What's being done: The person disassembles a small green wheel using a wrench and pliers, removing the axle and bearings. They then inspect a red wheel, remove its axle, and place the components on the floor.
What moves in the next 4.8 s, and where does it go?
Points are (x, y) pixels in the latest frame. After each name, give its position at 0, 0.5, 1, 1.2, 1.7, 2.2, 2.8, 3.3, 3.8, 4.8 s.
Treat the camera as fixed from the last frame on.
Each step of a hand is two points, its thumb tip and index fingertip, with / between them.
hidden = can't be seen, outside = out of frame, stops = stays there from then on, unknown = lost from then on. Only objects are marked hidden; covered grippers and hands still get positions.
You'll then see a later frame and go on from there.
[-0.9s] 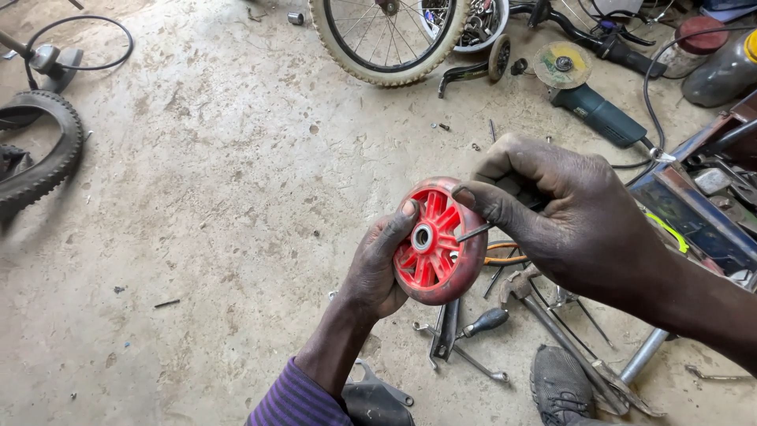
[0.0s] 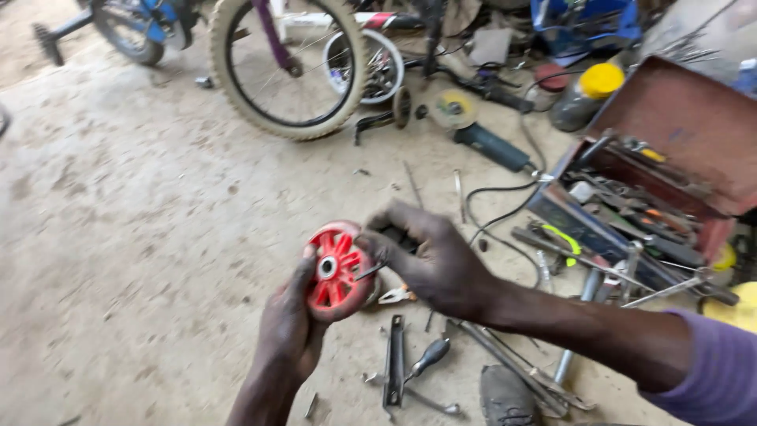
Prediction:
red plastic wheel: (339, 271) (361, 253) (329, 237) (294, 267) (303, 399) (309, 367) (301, 334) (428, 215) (446, 240) (384, 234)
metal hex key: (370, 271) (462, 259) (421, 278) (396, 303) (339, 361) (348, 354) (348, 354) hidden hidden hidden
whitish jar with red lid: (545, 86) (545, 86) (545, 86) (545, 86) (545, 86) (545, 86) (545, 86) (545, 86) (542, 80) (328, 126)
left hand: (302, 259)/(329, 253) (346, 250)/(358, 259) (326, 227)/(324, 240) (304, 261)/(292, 282) (299, 395)/(300, 415) (302, 366)/(309, 369) (307, 329)/(300, 340) (428, 215)/(413, 223) (448, 242)/(443, 236) (388, 234)/(376, 228)
right hand: (363, 244)/(366, 247) (431, 267)/(428, 268) (435, 283)/(428, 273) (381, 318)/(374, 309) (352, 358)/(346, 353) (358, 319)/(352, 316) (366, 304)/(359, 301) (491, 142)/(485, 141) (538, 65)/(542, 67) (338, 148)/(321, 97)

